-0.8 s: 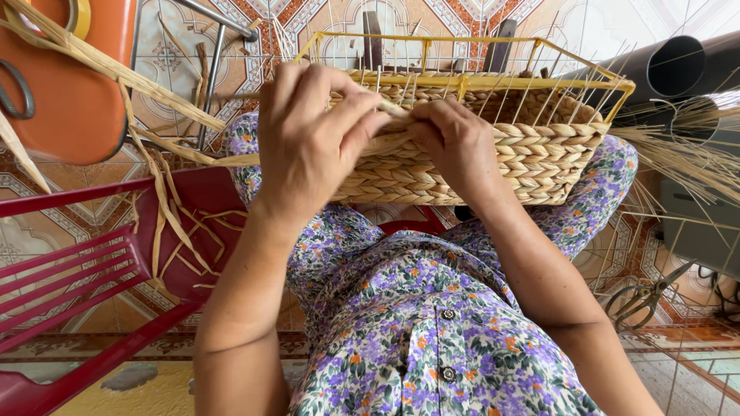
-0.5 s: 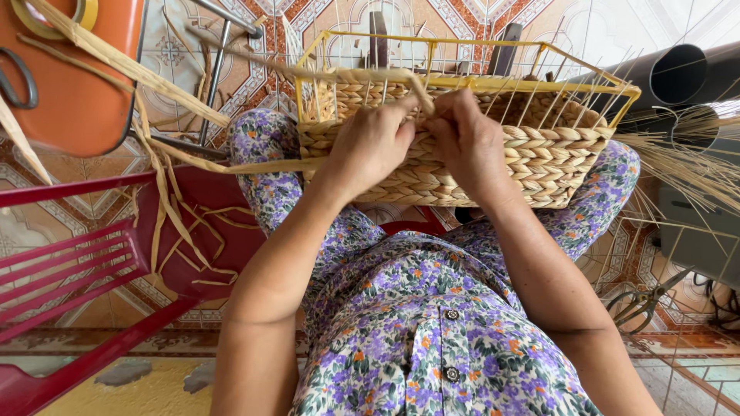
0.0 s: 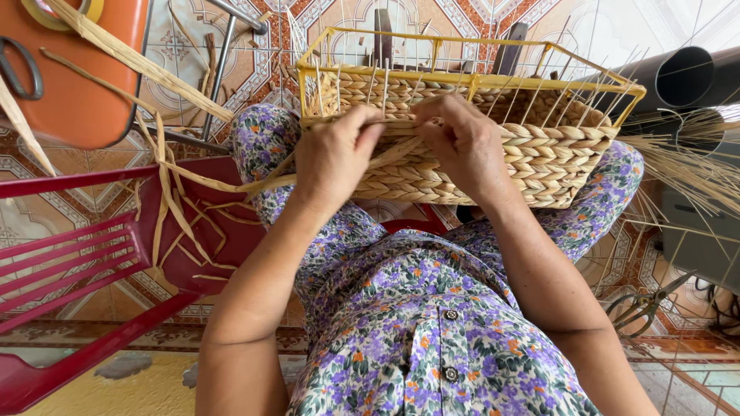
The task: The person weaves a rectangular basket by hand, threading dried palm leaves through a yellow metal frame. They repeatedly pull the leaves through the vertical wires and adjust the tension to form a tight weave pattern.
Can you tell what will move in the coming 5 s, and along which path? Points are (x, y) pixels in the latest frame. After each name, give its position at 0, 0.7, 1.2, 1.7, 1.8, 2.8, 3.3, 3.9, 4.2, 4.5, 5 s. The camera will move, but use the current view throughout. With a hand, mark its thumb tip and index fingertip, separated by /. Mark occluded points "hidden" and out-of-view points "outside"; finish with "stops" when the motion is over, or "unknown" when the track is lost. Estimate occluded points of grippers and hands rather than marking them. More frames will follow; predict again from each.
long dried palm leaf strand: (257, 186) (258, 171) (236, 157) (257, 75) (255, 83) (253, 173) (217, 133) (241, 184) (254, 211) (311, 185) (227, 171)
short dried palm leaf strand: (324, 119) (287, 144) (267, 128) (293, 121) (291, 125) (269, 145) (298, 65) (314, 78) (324, 126) (336, 117) (275, 134)
left hand: (382, 125)/(380, 121) (387, 124)/(393, 107) (384, 152)/(376, 126) (406, 124)/(397, 121) (408, 113)/(410, 113) (381, 144)/(388, 114) (384, 131)/(360, 122) (392, 103)/(393, 93) (389, 131)/(389, 118) (312, 112)/(309, 99) (358, 119)/(361, 101)
right hand: (428, 123)/(426, 118) (441, 105)/(443, 100) (406, 147)/(407, 110) (420, 114)/(426, 105) (425, 113)/(430, 102) (433, 98)/(435, 98) (401, 110)/(405, 102) (408, 104)/(419, 102) (401, 107)/(397, 100) (402, 103)/(406, 99) (385, 121)/(383, 101)

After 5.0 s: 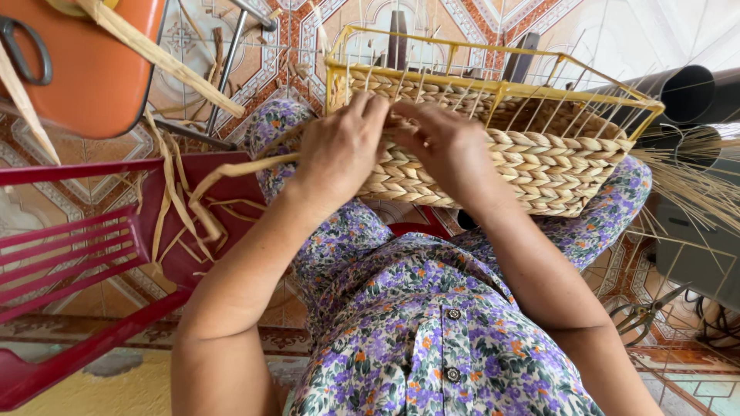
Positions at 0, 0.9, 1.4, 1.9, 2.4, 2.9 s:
long dried palm leaf strand: (240, 169) (261, 53) (260, 113) (287, 60) (253, 110) (184, 127)
short dried palm leaf strand: (289, 134) hidden hidden hidden (321, 181) (346, 101)
left hand: (371, 123)/(375, 105) (395, 136)/(392, 121) (373, 160)/(371, 155) (386, 142)/(376, 123) (323, 132)/(324, 149) (347, 117)/(332, 103)
right hand: (400, 126)/(399, 107) (394, 111)/(393, 109) (394, 118)/(400, 113) (396, 124)/(401, 119) (393, 105)/(407, 100) (375, 115)/(377, 104)

